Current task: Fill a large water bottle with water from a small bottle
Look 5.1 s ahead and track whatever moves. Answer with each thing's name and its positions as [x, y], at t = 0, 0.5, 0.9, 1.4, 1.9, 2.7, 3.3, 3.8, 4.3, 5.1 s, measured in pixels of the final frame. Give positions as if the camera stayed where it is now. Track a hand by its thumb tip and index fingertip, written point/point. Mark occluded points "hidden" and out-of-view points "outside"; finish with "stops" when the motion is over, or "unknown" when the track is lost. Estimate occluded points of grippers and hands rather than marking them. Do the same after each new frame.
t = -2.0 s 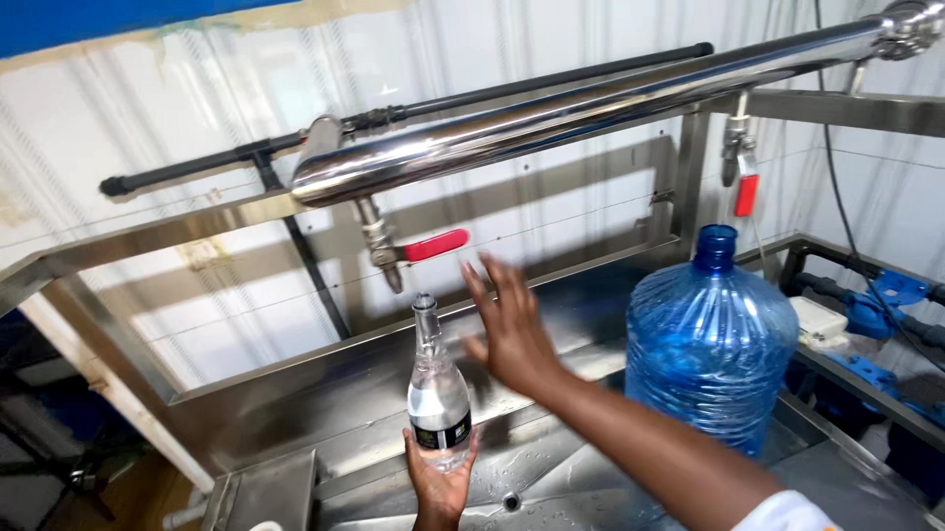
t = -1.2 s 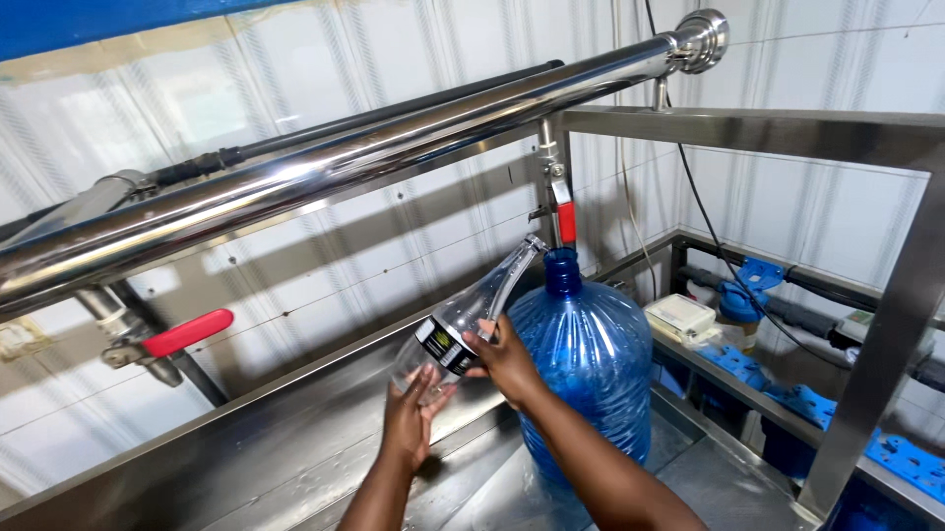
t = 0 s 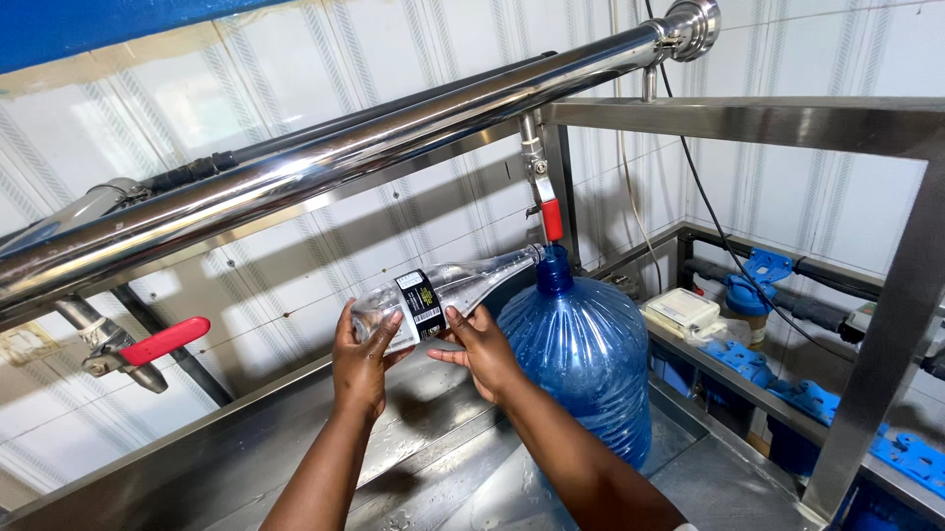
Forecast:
small clear bottle with black label: [437, 299] [436, 290] [435, 286] [438, 284] [439, 283] [439, 280] [438, 277] [435, 275] stops
left hand: [403, 311]/[351, 300] [400, 303]/[344, 289] [398, 301]/[345, 285] [397, 295]/[346, 281] [396, 280]/[351, 278] [410, 310]/[346, 285] [396, 287]/[346, 279] [388, 275]/[340, 272] [384, 271]/[342, 270] [383, 261]/[341, 262]
right hand: [449, 309]/[453, 304] [463, 301]/[453, 299] [461, 296]/[455, 294] [463, 301]/[457, 297] [457, 301]/[454, 295] [454, 297]/[455, 294] [457, 303]/[453, 296] [485, 305]/[488, 285] [457, 324]/[497, 272] [447, 328]/[490, 267]

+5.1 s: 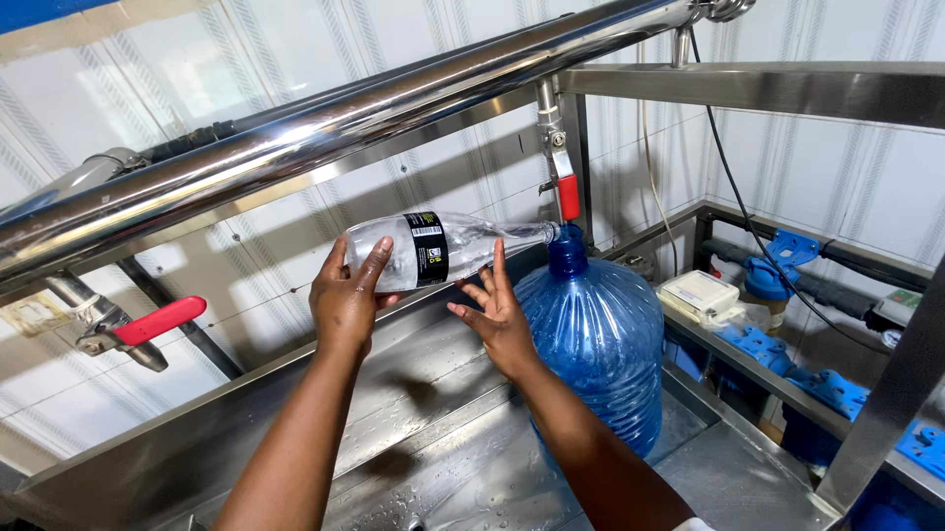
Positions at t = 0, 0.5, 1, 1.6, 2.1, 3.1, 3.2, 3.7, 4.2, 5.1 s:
small clear bottle with black label: [444, 246] [446, 244] [444, 243] [445, 240] [447, 239] [447, 239] [448, 238] [453, 236] [447, 255] [349, 484]
left hand: [391, 237]/[348, 237] [389, 231]/[347, 231] [390, 229]/[347, 228] [390, 228]/[347, 224] [393, 224]/[345, 217] [397, 229]/[344, 217] [397, 228]/[345, 214] [403, 226]/[348, 209] [394, 261]/[352, 252] [343, 505]/[309, 464]
right hand: [457, 308]/[504, 245] [454, 312]/[502, 244] [451, 315]/[500, 246] [451, 317]/[500, 246] [453, 317]/[501, 246] [452, 321]/[501, 250] [451, 321]/[502, 251] [453, 320]/[504, 248] [449, 326]/[499, 255] [350, 524]/[363, 456]

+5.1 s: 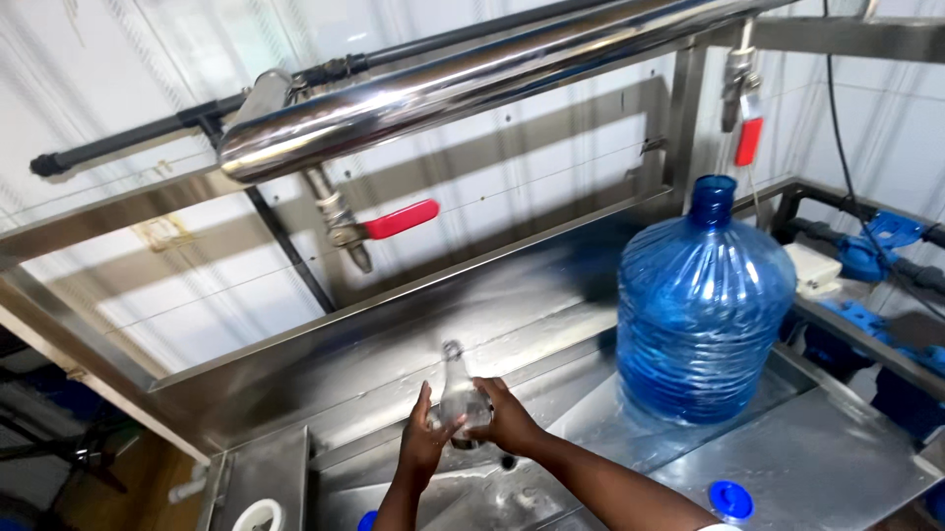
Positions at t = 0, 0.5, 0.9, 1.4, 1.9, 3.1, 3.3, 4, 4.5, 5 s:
small clear bottle with black label: [462, 401] [466, 454] [471, 457] [478, 457] [474, 457] [468, 455] [469, 457] [467, 456] stops
red valve lever: [400, 220] [400, 220] [403, 209] [317, 169] stops
red valve lever: [747, 140] [747, 140] [747, 140] [747, 140] [747, 140] [749, 129] [746, 135] [682, 122] [727, 135] [728, 139]
left hand: [466, 416]/[424, 381] [473, 448]/[464, 426] [478, 452]/[474, 429] [485, 452]/[476, 430] [484, 451]/[463, 422] [482, 458]/[464, 430] [479, 460]/[463, 430] [476, 457]/[462, 429] [479, 455]/[455, 423] [459, 419]/[449, 407]
right hand: [463, 436]/[471, 379] [464, 364]/[464, 320] [421, 205]/[418, 214] [340, 223]/[355, 182] [348, 238]/[358, 190] [735, 178]/[709, 159] [737, 160]/[731, 157] [688, 121]/[685, 107] [709, 148]/[715, 155] [708, 151]/[719, 160]

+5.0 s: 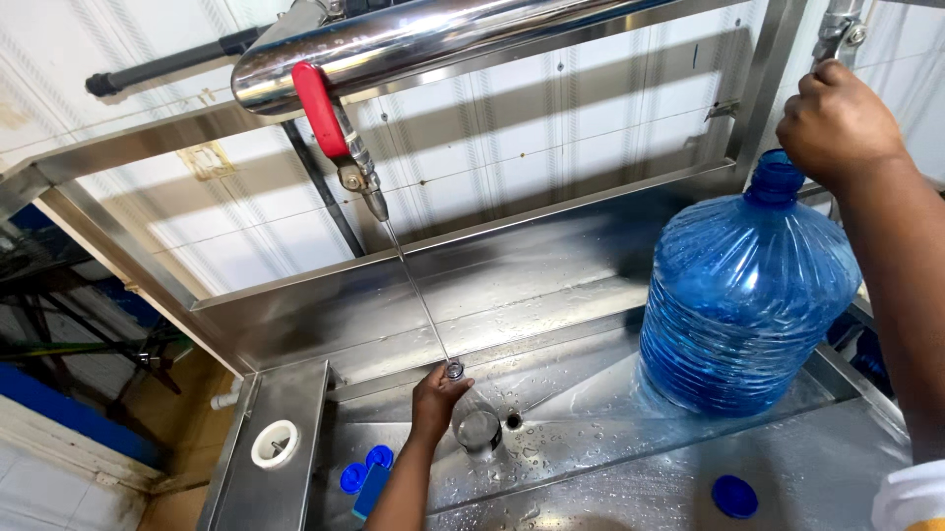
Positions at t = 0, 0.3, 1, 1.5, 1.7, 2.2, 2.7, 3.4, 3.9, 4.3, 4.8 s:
red valve lever: [824, 106] [822, 106] [766, 71] [764, 48] [761, 52] [762, 62] [755, 77] [764, 51] [766, 57] [766, 55] [802, 94]
left hand: [471, 380]/[463, 367] [469, 375]/[448, 364] [478, 384]/[467, 378] [479, 383]/[468, 392] [477, 386]/[470, 387] [480, 388]/[450, 397] [477, 393]/[458, 394] [486, 402]/[465, 390] [488, 409]/[472, 394] stops
right hand: [794, 120]/[807, 132] [792, 119]/[802, 131] [761, 92]/[751, 90] [735, 76]/[764, 50] [746, 63]/[760, 48] [743, 72]/[764, 58] [729, 92]/[755, 55] [738, 59]/[764, 50] [744, 65]/[770, 56] [745, 62]/[767, 50] [759, 108]/[765, 103]

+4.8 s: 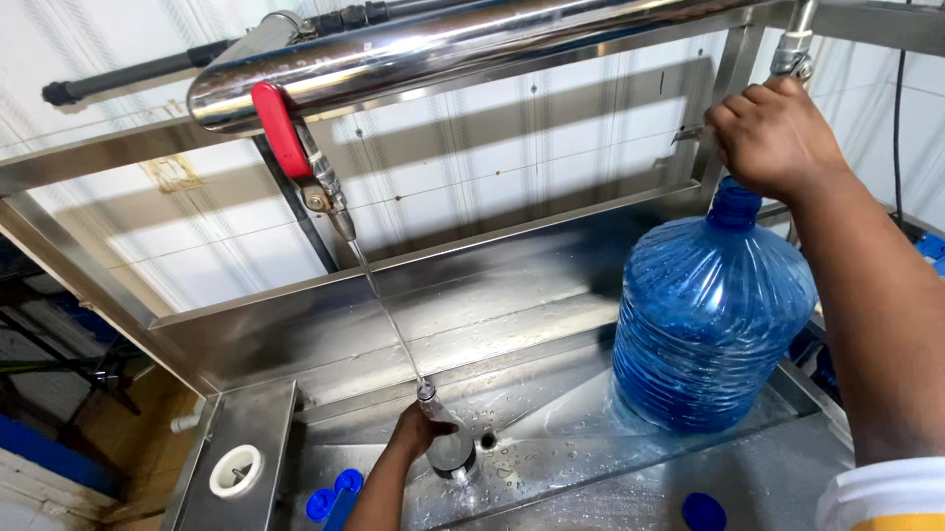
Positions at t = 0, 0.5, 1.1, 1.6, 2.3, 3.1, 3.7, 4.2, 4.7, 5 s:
small clear bottle with black label: [446, 438] [449, 435] [452, 433] [449, 428] [457, 430] [447, 436] [456, 433] [464, 436] [447, 403] [434, 380]
red valve lever: [753, 121] [774, 129] [804, 139] stops
left hand: [458, 428]/[442, 410] [463, 423]/[443, 408] [460, 430]/[456, 416] [452, 432]/[441, 411] [435, 442]/[442, 431] [460, 404]/[450, 367] [456, 455]/[428, 403] [473, 467]/[463, 427] [448, 442]/[440, 400] [438, 422]/[434, 391]
right hand: [715, 133]/[721, 127] [721, 157]/[725, 75] [501, 430]/[485, 383] [448, 457]/[452, 404] [452, 459]/[461, 414] [435, 417]/[431, 396] [445, 467]/[473, 401] [454, 475]/[472, 421] [439, 450]/[461, 395] [423, 435]/[446, 379]

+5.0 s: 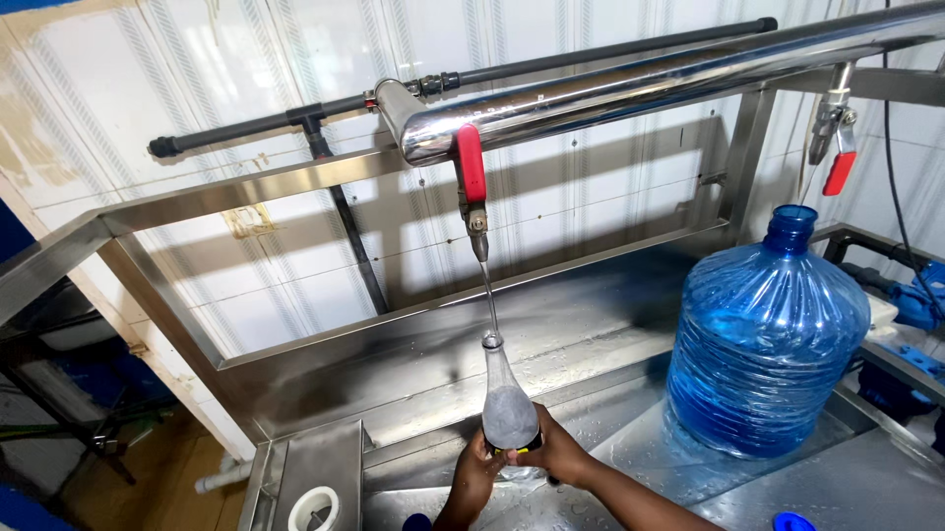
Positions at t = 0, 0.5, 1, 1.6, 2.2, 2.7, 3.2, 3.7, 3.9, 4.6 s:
small clear bottle with black label: [508, 407] [509, 379] [499, 350] [497, 344] [498, 352] [493, 353] [497, 361] stops
left hand: [518, 447]/[506, 419] [518, 420]/[507, 390] [505, 388]/[499, 366] [455, 393]/[499, 369] [470, 405]/[495, 382] [481, 417]/[491, 394] [459, 402]/[509, 390] [462, 427]/[483, 394] [485, 430]/[491, 395] [484, 426]/[495, 393]
right hand: [505, 460]/[516, 406] [506, 436]/[517, 382] [498, 406]/[509, 356] [493, 393]/[513, 342] [495, 405]/[511, 352] [508, 413]/[510, 349] [504, 420]/[508, 350] [495, 418]/[502, 356] [499, 423]/[507, 354] [523, 262]/[497, 225]

